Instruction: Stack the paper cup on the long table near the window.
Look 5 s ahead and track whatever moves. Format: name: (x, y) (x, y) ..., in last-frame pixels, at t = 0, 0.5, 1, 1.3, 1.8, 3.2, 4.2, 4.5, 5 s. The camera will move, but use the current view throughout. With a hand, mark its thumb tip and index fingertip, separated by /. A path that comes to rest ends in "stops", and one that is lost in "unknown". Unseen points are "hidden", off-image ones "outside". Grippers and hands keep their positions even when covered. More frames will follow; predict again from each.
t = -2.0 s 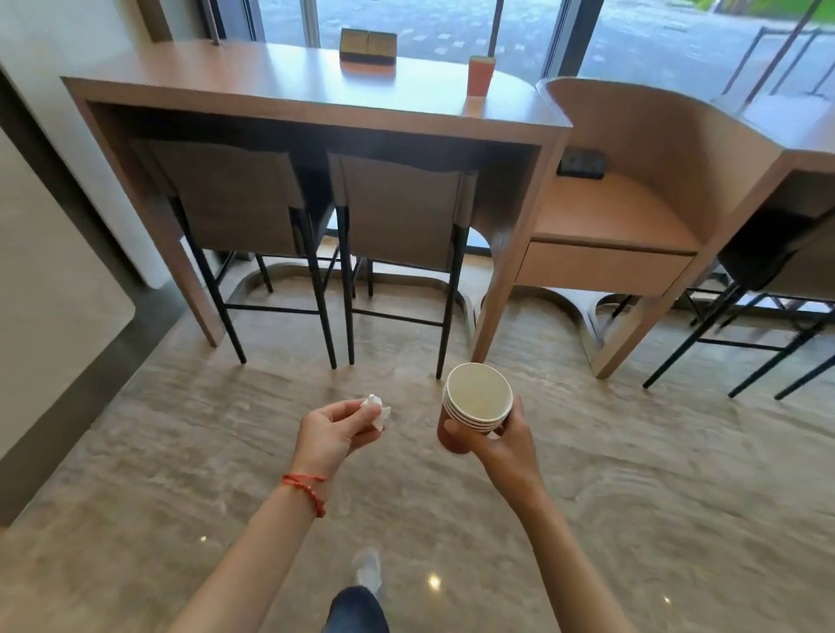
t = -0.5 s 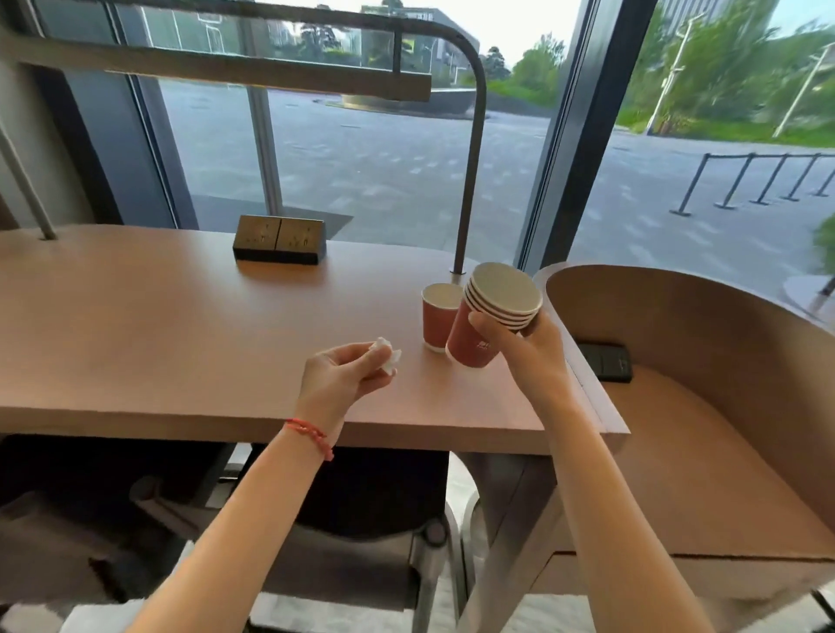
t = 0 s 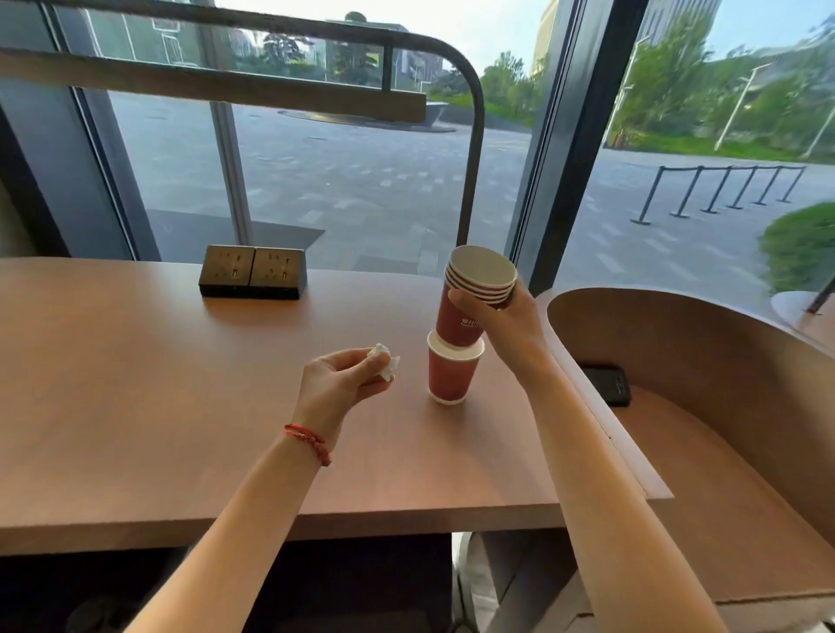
stack of red paper cups: (474, 294) (453, 341) (484, 348) (603, 397) outside hidden hidden hidden hidden
crumpled white tissue: (385, 362) (385, 361) (417, 363) (522, 391) outside outside hidden hidden hidden
red paper cup: (453, 369) (444, 377) (469, 379) (574, 428) outside hidden hidden hidden hidden
left hand: (387, 351)/(388, 354) (387, 352)/(388, 355) (421, 353)/(421, 357) (527, 379)/(527, 383) outside outside unknown
right hand: (450, 294)/(482, 269) (428, 349)/(457, 319) (456, 362)/(491, 332) (569, 407)/(615, 370) outside unknown

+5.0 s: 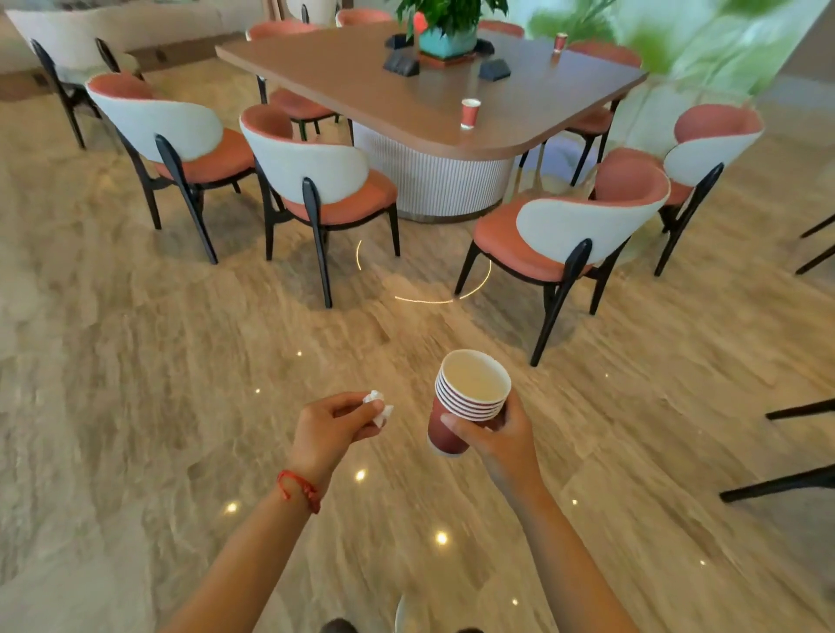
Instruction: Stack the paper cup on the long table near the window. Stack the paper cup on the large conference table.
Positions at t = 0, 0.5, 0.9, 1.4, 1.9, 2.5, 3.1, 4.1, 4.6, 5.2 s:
stack of red paper cups: (467, 397) (458, 229) (459, 153) (475, 107) (476, 86) (479, 78) (473, 92) (458, 80) (430, 80) (370, 110)
crumpled white tissue: (378, 407) (401, 245) (408, 166) (436, 117) (441, 91) (446, 91) (444, 99) (429, 85) (408, 95) (377, 129)
red paper cup: (470, 114) (470, 114) (470, 114) (470, 114) (470, 114) (470, 114) (470, 114) (451, 97) (429, 98) (381, 130)
left hand: (379, 399)/(380, 398) (403, 240)/(404, 238) (408, 160)/(409, 162) (437, 112)/(437, 115) (442, 88)/(443, 90) (447, 88)/(446, 91) (445, 100)/(445, 96) (431, 85)/(431, 83) (407, 92)/(408, 94) (373, 129)/(375, 126)
right hand: (441, 421)/(472, 373) (441, 238)/(463, 219) (445, 155)/(466, 147) (464, 111)/(478, 104) (466, 93)/(480, 80) (467, 83)/(483, 74) (461, 95)/(478, 91) (449, 83)/(461, 79) (430, 81)/(426, 84) (382, 118)/(363, 111)

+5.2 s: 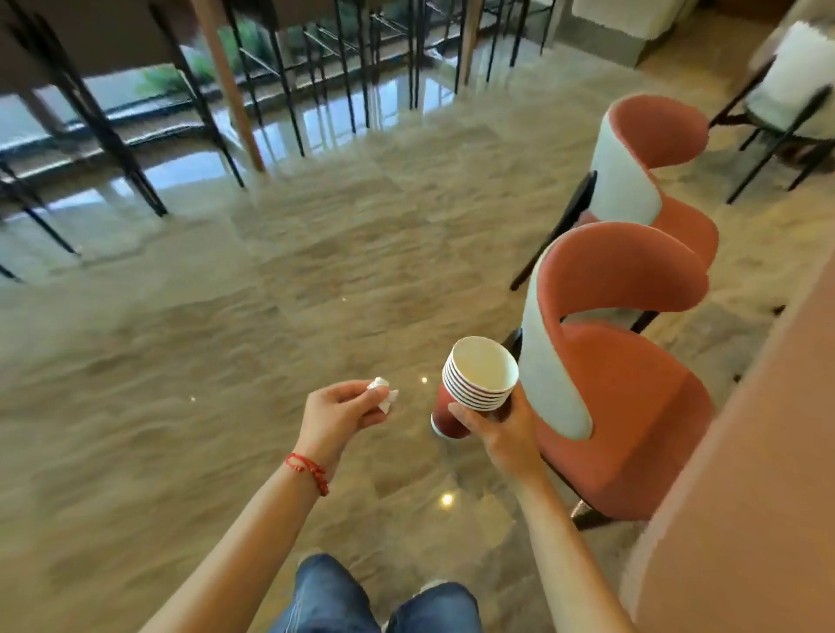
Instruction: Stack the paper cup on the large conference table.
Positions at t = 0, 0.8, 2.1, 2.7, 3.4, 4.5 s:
stack of red paper cups: (475, 382) (87, 278) outside outside outside outside
crumpled white tissue: (384, 394) outside outside outside outside outside
left hand: (387, 386)/(388, 388) outside outside outside outside outside
right hand: (445, 412)/(474, 368) (74, 310)/(86, 274) outside outside outside outside

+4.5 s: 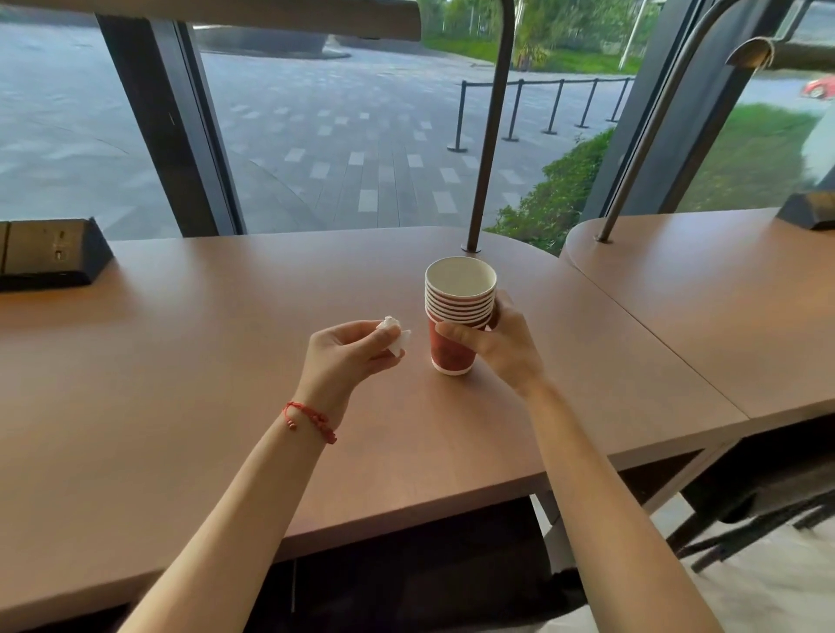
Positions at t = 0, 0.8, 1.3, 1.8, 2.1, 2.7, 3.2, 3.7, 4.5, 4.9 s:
stack of red paper cups: (458, 307) (607, 429) outside hidden hidden hidden hidden outside outside outside
crumpled white tissue: (394, 334) (495, 418) outside outside outside outside outside outside outside outside
red paper cup: (453, 351) (566, 481) outside hidden hidden hidden hidden hidden hidden hidden
left hand: (396, 323)/(400, 327) (505, 406)/(508, 410) outside outside outside outside outside outside outside outside
right hand: (439, 329)/(462, 293) (575, 447)/(609, 411) outside unknown

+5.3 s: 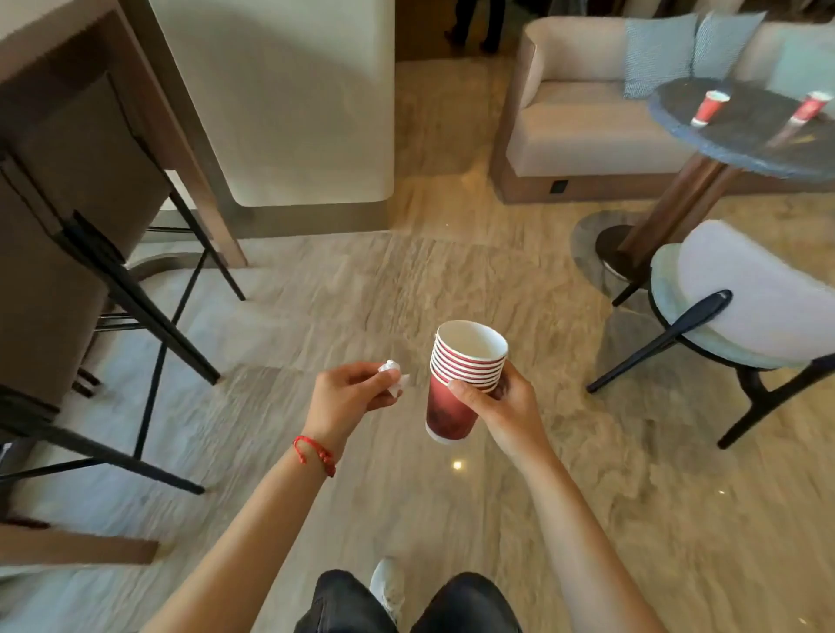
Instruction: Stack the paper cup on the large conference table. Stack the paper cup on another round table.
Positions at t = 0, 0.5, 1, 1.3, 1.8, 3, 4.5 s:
stack of red paper cups: (463, 372) (497, 221) (515, 137) (526, 98) (569, 83) (700, 71) (713, 115)
crumpled white tissue: (394, 377) (441, 227) (472, 143) (490, 101) (542, 78) (669, 64) (694, 88)
left hand: (396, 367)/(398, 371) (443, 221)/(442, 227) (474, 138)/(473, 143) (491, 99)/(492, 99) (544, 77)/(545, 74) (671, 64)/(673, 60) (696, 88)/(700, 86)
right hand: (448, 386)/(462, 358) (487, 223)/(495, 218) (508, 134)/(515, 136) (519, 96)/(527, 99) (559, 86)/(573, 79) (687, 73)/(705, 70) (691, 115)/(719, 114)

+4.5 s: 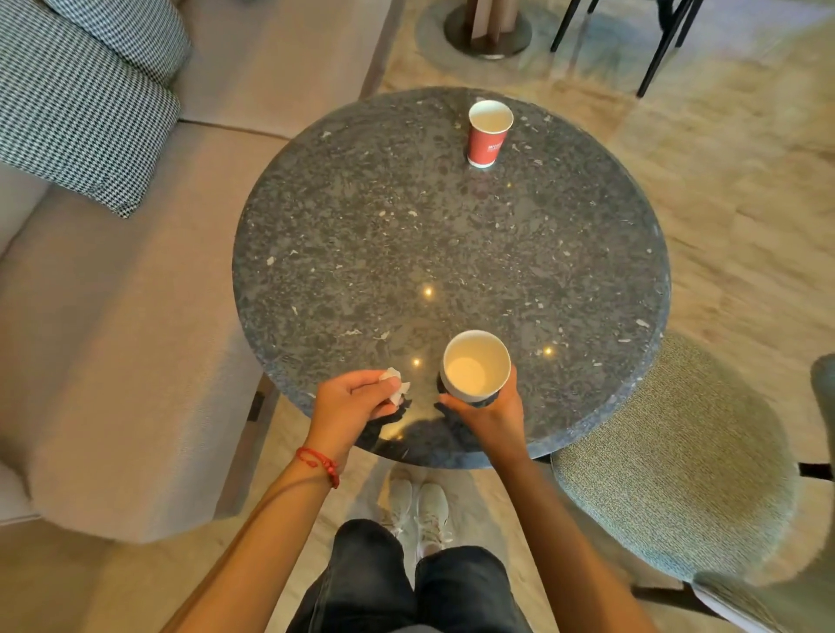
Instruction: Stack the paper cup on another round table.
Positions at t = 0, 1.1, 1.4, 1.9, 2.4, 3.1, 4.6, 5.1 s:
stack of red paper cups: (475, 367) outside outside outside outside outside outside outside
crumpled white tissue: (394, 386) (697, 598) outside outside outside outside outside outside
red paper cup: (467, 386) outside outside hidden hidden hidden hidden hidden
left hand: (397, 379)/(399, 370) (705, 598)/(716, 603) outside outside outside outside outside outside
right hand: (439, 400)/(484, 355) outside outside outside outside outside outside outside

